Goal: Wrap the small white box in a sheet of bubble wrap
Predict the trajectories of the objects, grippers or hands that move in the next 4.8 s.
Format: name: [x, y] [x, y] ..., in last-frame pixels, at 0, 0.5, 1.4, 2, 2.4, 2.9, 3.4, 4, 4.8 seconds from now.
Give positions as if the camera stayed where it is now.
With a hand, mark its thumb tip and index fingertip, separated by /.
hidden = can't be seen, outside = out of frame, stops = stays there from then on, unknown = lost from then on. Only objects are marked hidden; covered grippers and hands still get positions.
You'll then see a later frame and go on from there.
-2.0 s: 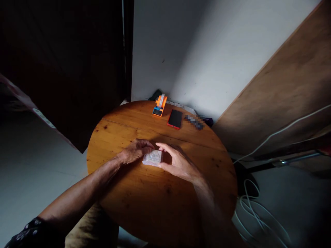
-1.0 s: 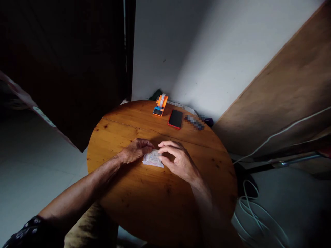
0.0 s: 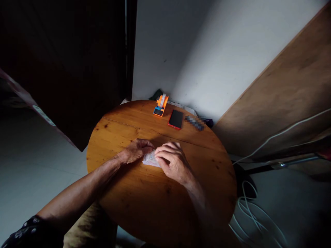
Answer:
bubble wrap sheet: [151, 159] [153, 159] [151, 159] [154, 159] [160, 159] [161, 161] [161, 161] [156, 163] [164, 152]
small white box: [151, 158] [154, 159] [152, 158] [155, 160] [159, 164] [157, 170] [157, 167] [157, 164] [156, 161]
left hand: [152, 150]/[154, 151] [154, 150]/[155, 150] [152, 149]/[150, 145] [151, 157]/[156, 147] [157, 167]/[163, 144] [160, 162]/[161, 146] [160, 156]/[161, 153] [155, 153]/[162, 142] [158, 155]/[155, 142]
right hand: [157, 155]/[156, 160] [166, 150]/[163, 148] [160, 152]/[156, 156] [162, 149]/[160, 153] [171, 144]/[169, 147] [178, 137]/[176, 138] [179, 136]/[178, 137] [160, 148]/[167, 155] [173, 142]/[175, 148]

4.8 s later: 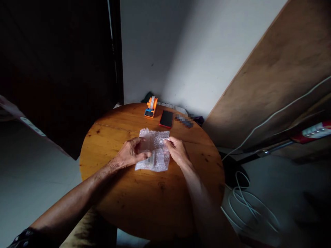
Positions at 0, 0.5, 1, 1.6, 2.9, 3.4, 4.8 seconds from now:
bubble wrap sheet: [155, 150] [154, 149] [154, 145] [153, 147] [152, 161] [150, 163] [151, 159]
small white box: [148, 159] [149, 155] [149, 155] [149, 155] [149, 155] [149, 155] [190, 152]
left hand: [149, 154]/[146, 142] [141, 144]/[141, 142] [132, 140]/[134, 133] [137, 151]/[143, 144] [144, 173]/[148, 147] [147, 174]/[145, 145] [150, 174]/[146, 144]
right hand: [163, 140]/[165, 146] [166, 140]/[166, 144] [171, 140]/[169, 144] [171, 144]/[171, 140] [172, 144]/[171, 136] [162, 150]/[157, 149] [191, 153]/[191, 141]

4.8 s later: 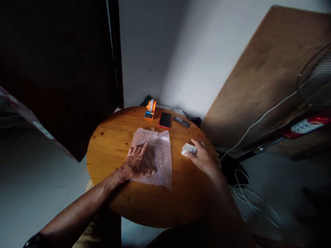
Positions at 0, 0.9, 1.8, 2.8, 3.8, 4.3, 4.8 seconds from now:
bubble wrap sheet: [153, 157] [151, 156] [152, 155] [150, 153] [144, 155] stops
small white box: [189, 149] [189, 150] [189, 150] [189, 150] [150, 149] [158, 151] [148, 145]
left hand: [153, 171]/[148, 144] [154, 171]/[146, 145] [153, 172]/[145, 146] [161, 175]/[158, 154] [158, 171]/[159, 154] stops
right hand: [189, 150]/[189, 139] [154, 149]/[154, 141] [157, 146]/[157, 139] [166, 139]/[164, 134] [147, 151]/[147, 148] [154, 155]/[155, 148] [146, 147]/[147, 148]

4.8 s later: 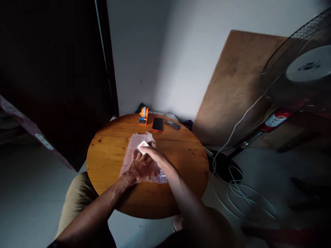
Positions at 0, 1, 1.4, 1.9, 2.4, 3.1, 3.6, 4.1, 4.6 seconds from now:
bubble wrap sheet: [142, 157] [145, 158] [145, 159] [144, 158] [145, 158] [148, 150] stops
small white box: [143, 147] [147, 155] [147, 155] [147, 156] [147, 155] [148, 153] [148, 155] stops
left hand: [155, 172]/[155, 156] [142, 170]/[140, 149] [142, 170]/[140, 149] [142, 171]/[140, 150] [138, 184]/[142, 172] [141, 157]/[143, 157] [145, 156]/[145, 154] [147, 153]/[144, 153] [146, 153]/[144, 149]
right hand: [142, 148]/[143, 149] [147, 160]/[147, 154] [150, 161]/[148, 152] [149, 162]/[147, 154] [150, 162]/[147, 150] [156, 147]/[151, 146] [152, 154]/[155, 155] [152, 151]/[155, 154] [154, 149]/[156, 151]

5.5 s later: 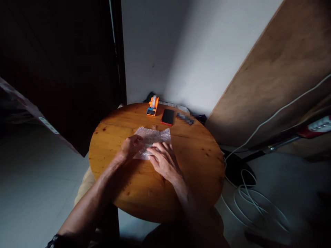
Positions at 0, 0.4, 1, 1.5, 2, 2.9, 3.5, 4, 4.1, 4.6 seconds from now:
bubble wrap sheet: [152, 143] [148, 143] [150, 142] [154, 140] [158, 139] [160, 144] [158, 144] [156, 142] [155, 141] [152, 140]
left hand: [141, 144]/[142, 141] [130, 147]/[127, 145] [134, 151]/[131, 152] [143, 147]/[142, 149] [150, 149]/[149, 150] [151, 156]/[155, 154] stops
right hand: [150, 156]/[147, 152] [151, 155]/[148, 153] [149, 155]/[145, 152] [150, 155]/[146, 154] [153, 156]/[149, 141] [171, 145]/[170, 137] [164, 151]/[170, 141] [160, 146]/[164, 136] [158, 146]/[162, 136] [156, 150]/[156, 139]

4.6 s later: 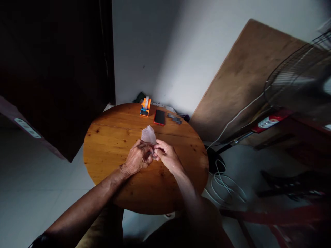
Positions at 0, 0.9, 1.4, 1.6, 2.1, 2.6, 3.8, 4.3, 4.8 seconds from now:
bubble wrap sheet: [149, 140] [150, 141] [151, 143] [151, 141] [150, 142] [151, 140] [150, 155] [150, 151] [151, 150]
left hand: [150, 154]/[153, 153] [149, 150]/[150, 150] [151, 151]/[156, 146] [150, 151]/[156, 148] [150, 151]/[156, 148] [150, 151]/[156, 147] [145, 160]/[148, 149] [150, 150]/[148, 146] [152, 152]/[144, 134]
right hand: [154, 149]/[153, 139] [158, 141]/[155, 133] [154, 141]/[147, 135] [157, 137]/[153, 132] [150, 136]/[151, 136] [152, 136]/[151, 134] [158, 158]/[150, 153] [153, 149]/[152, 151] [154, 147]/[152, 148]

